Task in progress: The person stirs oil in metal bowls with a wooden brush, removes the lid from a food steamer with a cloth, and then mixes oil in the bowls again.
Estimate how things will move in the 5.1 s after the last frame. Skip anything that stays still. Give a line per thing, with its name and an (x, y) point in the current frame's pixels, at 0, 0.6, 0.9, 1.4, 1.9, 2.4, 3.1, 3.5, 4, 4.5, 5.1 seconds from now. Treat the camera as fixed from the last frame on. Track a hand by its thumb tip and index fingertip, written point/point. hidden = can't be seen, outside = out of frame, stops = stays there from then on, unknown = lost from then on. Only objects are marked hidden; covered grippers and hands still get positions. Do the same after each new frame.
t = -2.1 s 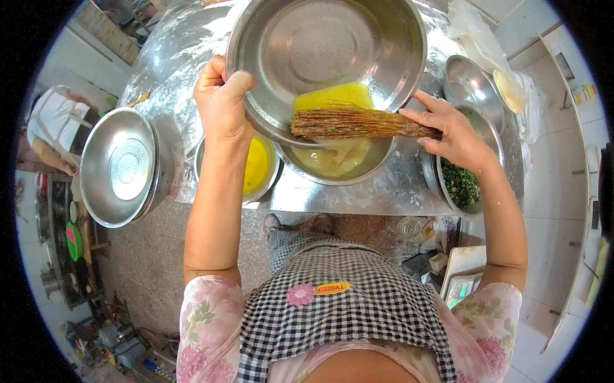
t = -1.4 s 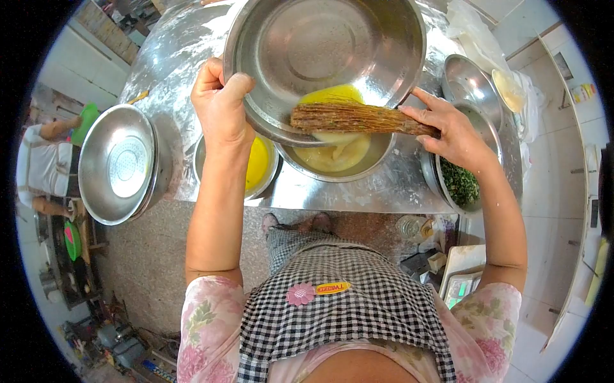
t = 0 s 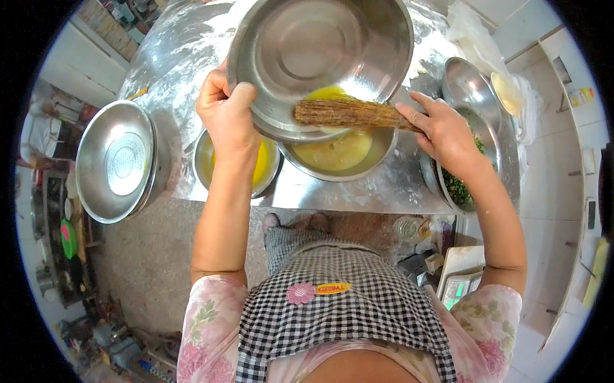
large steel mixing bowl: (319, 59) (212, 60) (166, 82) (170, 92) (181, 87) (178, 87) (189, 84) (196, 81) (198, 77) (195, 79) (201, 83)
brown wooden twig brush: (359, 115) (285, 110) (235, 100) (225, 113) (248, 125) (270, 134) (279, 137) (273, 148) (273, 145) (267, 153) (261, 154)
left hand: (250, 87)/(232, 97) (167, 111)/(154, 124) (135, 129)/(124, 141) (137, 136)/(130, 137) (150, 130)/(142, 131) (154, 128)/(145, 138) (153, 130)/(145, 138) (157, 125)/(147, 129) (159, 124)/(147, 135) stops
right hand: (424, 136)/(402, 106) (361, 125)/(328, 91) (310, 116)/(272, 79) (279, 154)/(261, 109) (275, 181)/(288, 140) (283, 179)/(294, 154) (284, 160)/(291, 125) (269, 166)/(278, 122) (271, 164)/(279, 121) (269, 172)/(270, 133) (273, 174)/(262, 140)

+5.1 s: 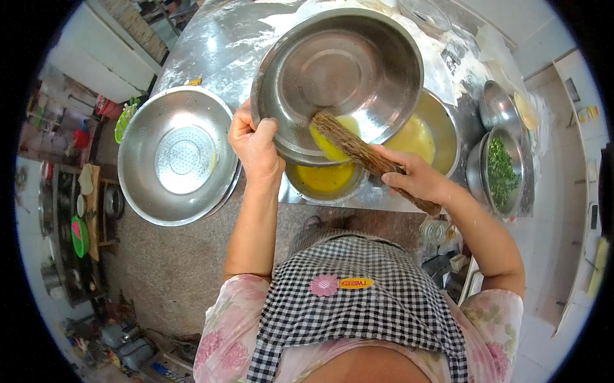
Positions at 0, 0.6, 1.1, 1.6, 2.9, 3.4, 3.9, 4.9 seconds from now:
large steel mixing bowl: (337, 86) (342, 89) (335, 88) (326, 86) (321, 88) (320, 89) (321, 91) (310, 85)
brown wooden twig brush: (373, 161) (373, 157) (369, 164) (379, 176) (372, 167) (366, 162) (367, 154) (376, 172)
left hand: (273, 122)/(260, 129) (276, 121)/(262, 130) (271, 121)/(259, 130) (266, 118)/(256, 126) (264, 125)/(253, 132) (264, 127)/(253, 133) (262, 125)/(252, 128) (251, 123)/(246, 123)
right hand: (386, 180)/(372, 148) (393, 171)/(369, 147) (400, 179)/(371, 154) (410, 189)/(382, 165) (377, 181)/(371, 150) (377, 178)/(363, 146) (381, 167)/(359, 143) (404, 183)/(379, 163)

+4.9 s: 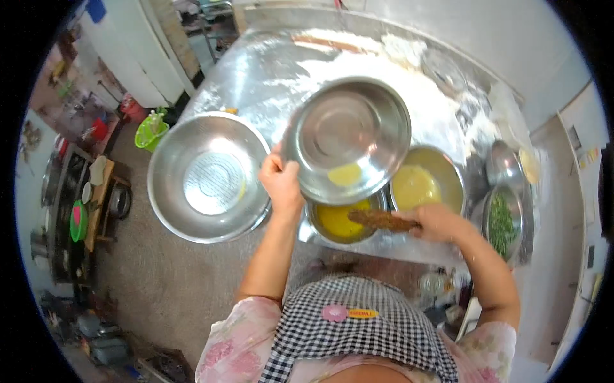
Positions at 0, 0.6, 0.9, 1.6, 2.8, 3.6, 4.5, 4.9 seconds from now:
large steel mixing bowl: (347, 140) (336, 140) (336, 137) (435, 160) (394, 141) (215, 175) (216, 182) (216, 182)
brown wooden twig brush: (391, 222) (375, 231) (373, 236) (376, 243) (371, 241) (365, 215) (359, 214) (363, 219)
left hand: (291, 163)/(287, 163) (284, 164)/(274, 170) (286, 160)/(274, 163) (405, 157)/(397, 161) (346, 150)/(338, 144) (170, 193)/(160, 190) (166, 206)/(162, 196) (163, 215)/(157, 208)
right hand: (414, 233)/(395, 214) (399, 243)/(382, 223) (392, 251)/(379, 231) (390, 263)/(381, 241) (393, 269)/(386, 242) (392, 238)/(379, 215) (388, 236)/(373, 210) (390, 243)/(377, 215)

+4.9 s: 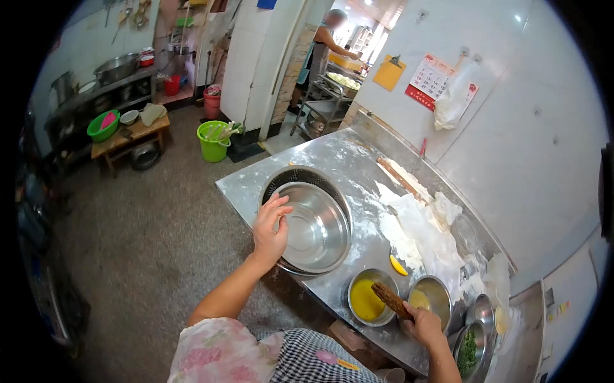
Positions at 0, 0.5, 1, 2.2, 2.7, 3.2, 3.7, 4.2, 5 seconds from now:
brown wooden twig brush: (395, 304) (395, 313) (384, 311) (381, 302) (383, 304) (385, 298) (383, 291) (386, 309) (405, 312)
left hand: (283, 218)/(289, 211) (229, 239)/(235, 226) (210, 191)/(213, 178) (302, 93)/(311, 72) (301, 124)/(310, 108) (150, 248)/(149, 248) (157, 243)/(152, 236) (156, 273)/(155, 270) (159, 277)/(159, 274)
right hand: (407, 324)/(406, 304) (402, 336)/(406, 316) (387, 333)/(395, 314) (379, 328)/(392, 307) (384, 331)/(395, 309) (386, 324)/(397, 305) (384, 318)/(394, 300) (386, 339)/(397, 315) (412, 334)/(417, 315)

